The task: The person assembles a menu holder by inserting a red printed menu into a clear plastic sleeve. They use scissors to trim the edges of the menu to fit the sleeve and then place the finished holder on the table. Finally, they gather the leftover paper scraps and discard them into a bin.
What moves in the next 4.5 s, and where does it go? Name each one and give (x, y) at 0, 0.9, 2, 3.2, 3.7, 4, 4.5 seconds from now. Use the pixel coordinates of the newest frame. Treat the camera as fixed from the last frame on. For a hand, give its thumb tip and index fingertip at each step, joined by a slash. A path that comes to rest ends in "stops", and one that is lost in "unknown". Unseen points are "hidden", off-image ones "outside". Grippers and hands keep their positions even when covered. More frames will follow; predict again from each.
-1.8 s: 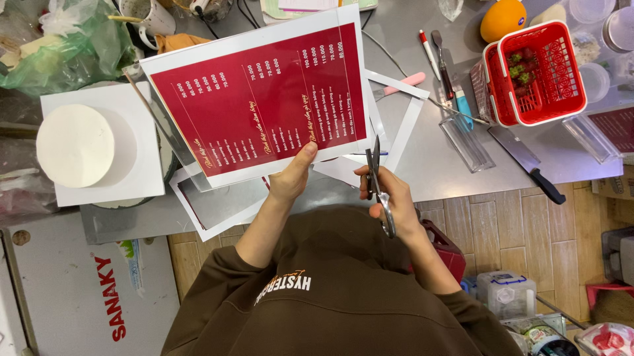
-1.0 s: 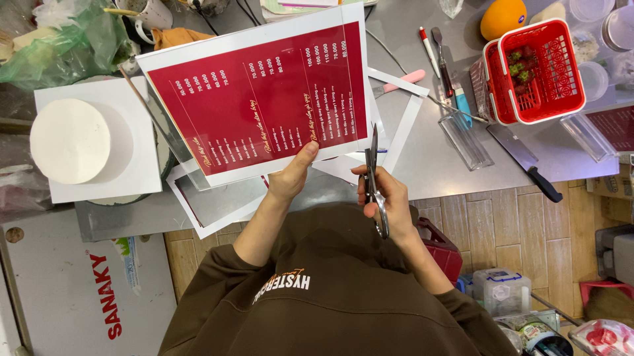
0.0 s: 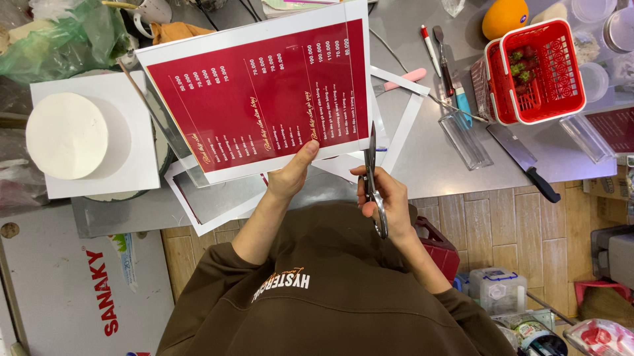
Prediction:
red menu in clear plastic holder: (258, 92) (261, 94) (272, 99) (292, 110) (301, 118) stops
metal scissors: (372, 178) (372, 176) (375, 170) (384, 168) (394, 161) (396, 162) (401, 157)
left hand: (312, 147)/(306, 130) (313, 148)/(310, 133) (320, 154)/(319, 141) (328, 163)/(329, 150) (335, 169)/(337, 157) (336, 171)/(338, 159) (337, 176)/(340, 165)
right hand: (368, 211)/(353, 173) (357, 205)/(356, 181) (358, 198)/(357, 174) (366, 192)/(360, 167) (364, 172)/(370, 153) (369, 168)/(369, 159) (372, 169)/(369, 165)

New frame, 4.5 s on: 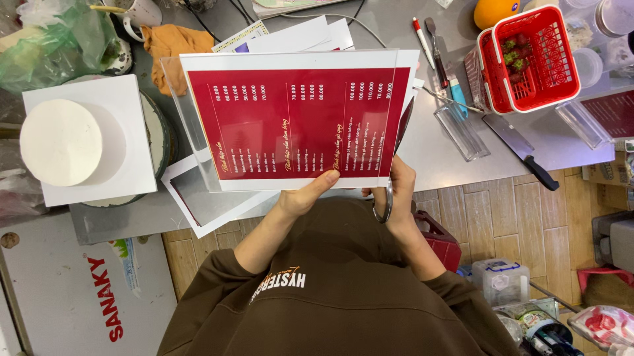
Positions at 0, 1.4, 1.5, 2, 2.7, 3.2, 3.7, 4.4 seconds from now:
red menu in clear plastic holder: (297, 122) (307, 129) (307, 130) (318, 135) (330, 126) (372, 134) (337, 160) (351, 155)
metal scissors: (395, 154) (405, 153) (405, 153) (414, 135) hidden hidden (381, 124) (381, 124)
left hand: (332, 176)/(334, 164) (339, 182)/(340, 163) (338, 181)/(340, 163) (343, 186)/(344, 171) (317, 155)/(324, 145) (300, 182)/(333, 136) (269, 151)/(302, 146) (315, 159)/(317, 152)
right hand: (367, 166)/(364, 163) (375, 159)/(378, 141) (376, 158)/(377, 141) (382, 150)/(382, 145) (396, 146)/(397, 145) (458, 145)/(414, 116) (435, 161)/(385, 148) (441, 135)/(408, 117)

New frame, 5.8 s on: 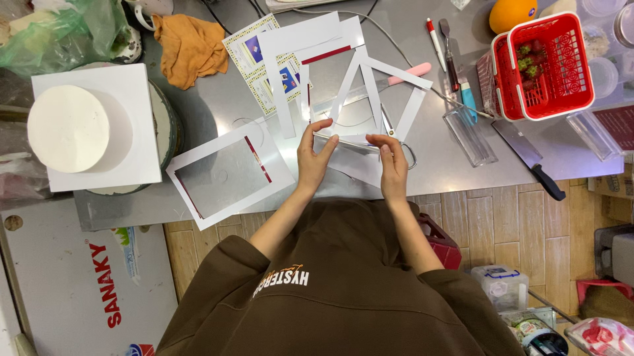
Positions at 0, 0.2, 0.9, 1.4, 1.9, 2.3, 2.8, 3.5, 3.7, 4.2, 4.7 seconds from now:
red menu in clear plastic holder: (349, 144) (348, 144) (351, 144) (350, 148) (349, 147) (351, 141) (397, 94) (368, 145) (367, 148) (391, 114) (392, 114)
left hand: (336, 139)/(329, 124) (336, 136)/(312, 127) (333, 139)/(313, 130) (333, 142)/(312, 135) (333, 142)/(318, 133) (337, 132)/(335, 130) (312, 112)/(317, 92) (329, 122)/(331, 98) (321, 123)/(329, 103) (346, 178)/(338, 121) (334, 173)/(336, 136)
right hand: (384, 144)/(373, 137) (386, 147)/(396, 148) (385, 151)/(393, 154) (382, 155)/(394, 152) (382, 155)/(389, 153) (358, 160)/(367, 145) (445, 120)/(443, 104) (397, 146)/(391, 130) (384, 150)/(381, 138) (423, 117)/(398, 108) (429, 128)/(397, 113)

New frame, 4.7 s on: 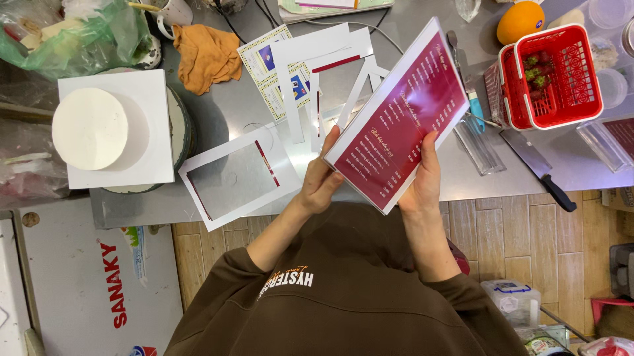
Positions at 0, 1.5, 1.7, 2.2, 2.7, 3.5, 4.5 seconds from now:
red menu in clear plastic holder: (398, 119) (414, 117) (409, 111) (408, 111) (408, 118) (414, 119) (416, 117)
left hand: (341, 175)/(345, 139) (341, 172)/(336, 139) (344, 173)/(334, 130) (345, 168)/(329, 126) (346, 167)/(337, 129) (350, 176)/(346, 140) (348, 174)/(342, 142)
right hand: (435, 133)/(404, 118) (428, 135)/(431, 122) (435, 125)/(429, 109) (434, 126)/(425, 111) (442, 130)/(425, 116) (448, 131)/(424, 119) (451, 132)/(430, 119)

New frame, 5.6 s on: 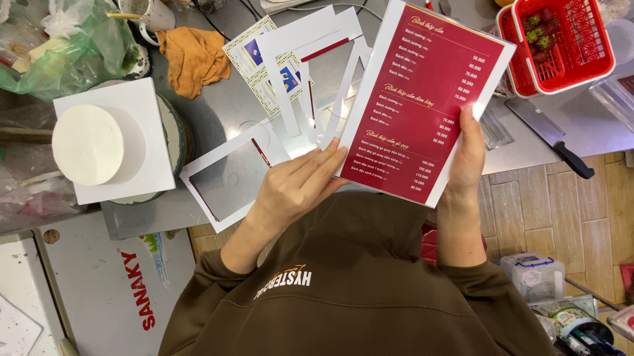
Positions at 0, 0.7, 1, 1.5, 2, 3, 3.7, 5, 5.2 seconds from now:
red menu in clear plastic holder: (419, 105) (415, 110) (419, 109) (419, 110) (420, 106) (424, 109) (391, 130) (301, 100) (296, 100)
left hand: (344, 175)/(341, 144) (337, 182)/(337, 162) (335, 174)/(334, 160) (334, 181)/(331, 167) (332, 186)/(328, 170) (310, 193)/(319, 170) (327, 177)/(311, 128) (263, 132)/(258, 104) (257, 133)/(255, 107)
right hand: (472, 108)/(442, 94) (473, 113)/(444, 98) (474, 114)/(445, 98) (489, 118)/(453, 96) (488, 118)/(453, 97) (503, 126)/(464, 97) (453, 150)/(419, 127) (389, 171)/(395, 152) (382, 168)/(390, 153)

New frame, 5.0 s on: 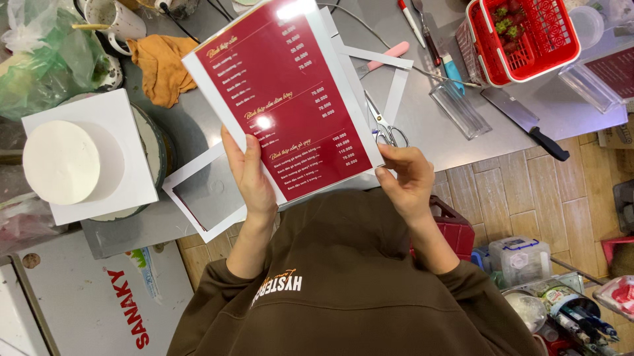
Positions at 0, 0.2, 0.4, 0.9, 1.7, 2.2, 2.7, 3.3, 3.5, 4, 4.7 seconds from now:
red menu in clear plastic holder: (284, 101) (279, 101) (280, 103) (284, 106) (278, 107) (338, 134) (350, 143) (346, 151) (338, 148) (339, 140) (339, 156)
left hand: (247, 136)/(241, 107) (241, 137)/(238, 110) (244, 137)/(242, 111) (245, 138)/(249, 114) (243, 142)/(240, 114) (288, 158)/(270, 112) (307, 167)/(276, 113) (304, 168)/(277, 125) (303, 163)/(271, 122) (328, 131)/(320, 113) (325, 142)/(325, 126)
right hand: (378, 168)/(382, 148) (371, 165)/(377, 149) (372, 170)/(377, 157) (373, 174)/(379, 162) (377, 175)/(388, 157) (403, 156)/(417, 106) (396, 150)/(427, 109) (392, 151)/(418, 111) (381, 149)/(409, 102) (353, 159)/(332, 134) (347, 167)/(342, 155)

